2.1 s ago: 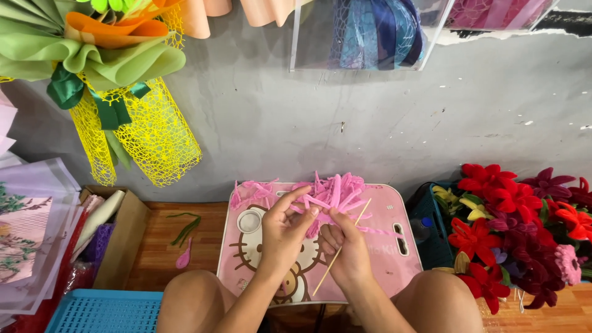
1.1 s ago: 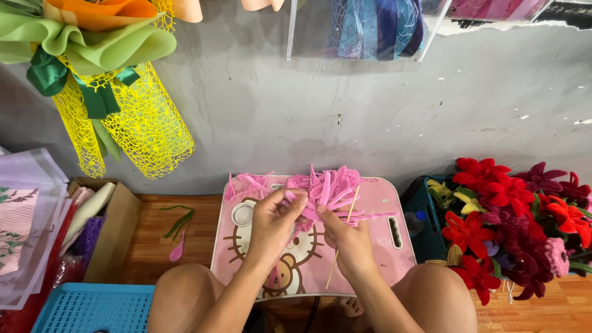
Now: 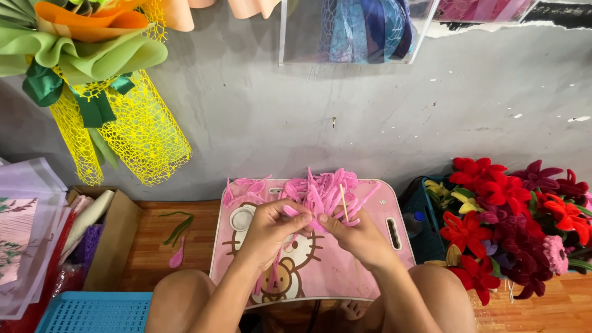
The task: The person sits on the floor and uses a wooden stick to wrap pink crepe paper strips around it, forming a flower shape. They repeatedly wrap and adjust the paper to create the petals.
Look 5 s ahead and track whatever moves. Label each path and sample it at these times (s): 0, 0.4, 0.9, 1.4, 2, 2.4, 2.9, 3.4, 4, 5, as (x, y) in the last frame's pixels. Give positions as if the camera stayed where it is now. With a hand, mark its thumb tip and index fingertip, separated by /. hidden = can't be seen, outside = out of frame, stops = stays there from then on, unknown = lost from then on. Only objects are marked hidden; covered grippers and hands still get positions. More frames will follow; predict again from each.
thin wooden stick: (347, 218) (349, 235) (349, 238) (336, 247) (355, 240) (348, 243) (341, 237) (353, 222) (367, 228) (344, 247)
pink pipe-cleaner petal bundle: (319, 213) (319, 208) (337, 197) (319, 208) (324, 208) (334, 200) (328, 205) (322, 207) (335, 207) (327, 199)
left hand: (310, 218)/(310, 212) (307, 210)/(307, 207) (329, 229)/(330, 193) (303, 205)/(302, 184) (308, 210)/(307, 210) (330, 228)/(331, 192) (327, 219)/(344, 200) (317, 221)/(330, 197) (334, 243)/(348, 224) (302, 203)/(305, 196)
right hand: (318, 212)/(328, 227) (316, 210)/(324, 222) (341, 198)/(349, 211) (316, 214)/(331, 238) (329, 210)/(357, 233) (337, 204)/(345, 226) (322, 217)/(321, 231) (328, 210)/(344, 235) (362, 187)/(363, 217) (328, 207)/(338, 225)

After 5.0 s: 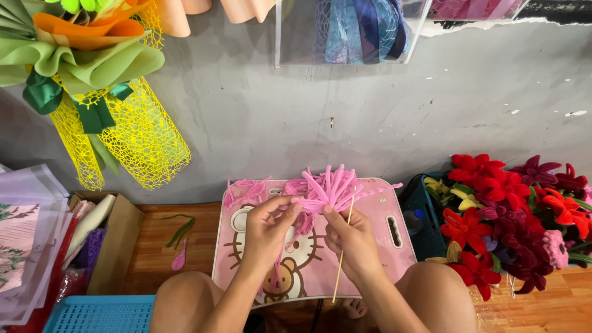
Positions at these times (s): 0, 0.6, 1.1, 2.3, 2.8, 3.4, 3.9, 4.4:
thin wooden stick: (343, 248) (333, 246) (333, 245) (351, 231) (326, 249) (321, 259) (352, 239) (340, 231)
pink pipe-cleaner petal bundle: (326, 201) (312, 209) (316, 203) (314, 220) (305, 206) (295, 217) (302, 219) (312, 239)
left hand: (300, 205)/(303, 198) (289, 201)/(292, 198) (289, 205)/(288, 188) (324, 244)/(331, 236) (297, 206)/(318, 198) (301, 211)/(310, 206) (315, 240)/(324, 225) (320, 265)/(339, 256)
right hand: (326, 208)/(337, 226) (314, 217)/(332, 244) (317, 214)/(328, 241) (329, 208)/(344, 231) (308, 220)/(314, 240) (295, 237)/(307, 253) (330, 211)/(324, 209) (318, 222)/(316, 228)

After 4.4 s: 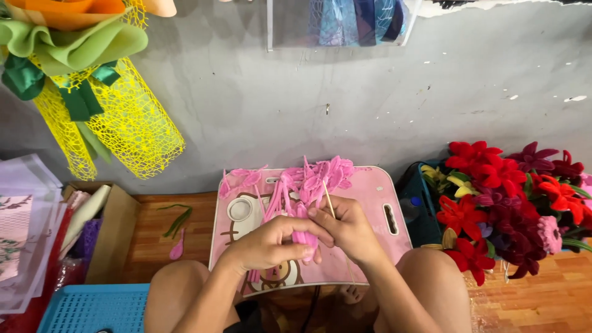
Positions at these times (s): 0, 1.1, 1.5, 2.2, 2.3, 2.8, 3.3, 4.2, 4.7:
thin wooden stick: (334, 218) (328, 232) (327, 234) (331, 231) (327, 228) (349, 222) (343, 227) (336, 227) (329, 232)
pink pipe-cleaner petal bundle: (305, 227) (309, 195) (314, 194) (310, 193) (307, 197) (307, 199) (303, 217) (309, 201) (305, 201)
left hand: (313, 252)/(332, 243) (304, 210)/(316, 191) (300, 203)/(311, 181) (309, 211)/(321, 195) (306, 209)/(320, 198) (317, 219)/(326, 212) (312, 250)/(331, 236) (306, 211)/(303, 186) (304, 200)/(305, 193)
right hand: (312, 210)/(309, 216) (308, 206)/(312, 220) (312, 208)/(322, 217) (312, 212)/(309, 216) (300, 219)/(302, 230) (325, 197)/(323, 202) (310, 212)/(311, 221) (318, 202)/(315, 200) (312, 204)/(308, 198)

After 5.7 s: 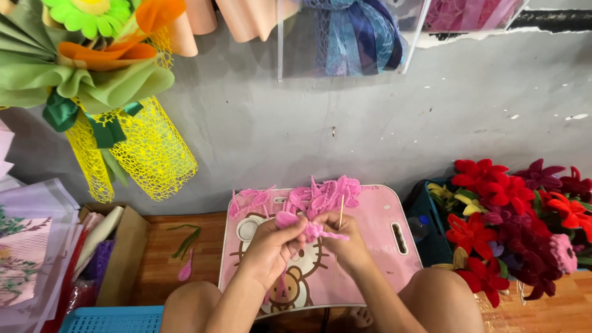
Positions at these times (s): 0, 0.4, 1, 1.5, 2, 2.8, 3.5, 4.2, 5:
thin wooden stick: (340, 220) (345, 246) (329, 222) (352, 225) (362, 234) (351, 243) (322, 245) (327, 242) (332, 242)
pink pipe-cleaner petal bundle: (303, 226) (305, 219) (296, 226) (307, 216) (328, 244) (299, 232) (304, 226) (304, 225) (301, 208)
left hand: (306, 225)/(307, 225) (311, 217)/(311, 219) (306, 232)/(307, 236) (313, 217)/(312, 212) (318, 245)/(318, 248) (288, 214)/(292, 209) (300, 209)/(307, 214) (305, 209)/(306, 227) (310, 220)/(307, 237)
right hand: (312, 233)/(310, 230) (309, 238)/(310, 236) (304, 234)/(305, 231) (320, 221)/(323, 221) (320, 252)/(324, 243) (348, 214)/(314, 223) (301, 244)/(312, 262) (299, 240)/(304, 259) (309, 236)/(307, 243)

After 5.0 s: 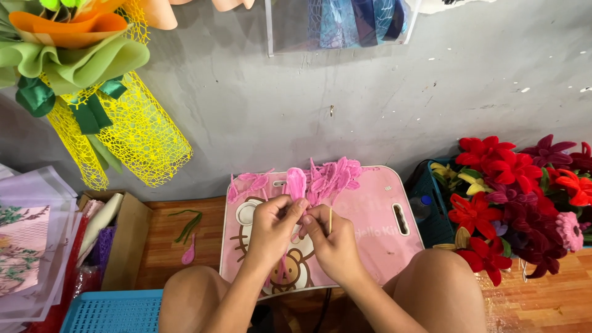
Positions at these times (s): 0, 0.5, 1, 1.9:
thin wooden stick: (330, 224) (320, 228) (371, 209) (351, 216)
pink pipe-cleaner petal bundle: (297, 190) (294, 190) (322, 207) (298, 196)
left hand: (306, 202)/(304, 219) (301, 200)/(296, 221) (316, 223)/(316, 232) (305, 193)/(307, 195)
right hand: (306, 218)/(304, 225) (301, 223)/(303, 228) (335, 199)/(334, 201) (315, 206)/(317, 197)

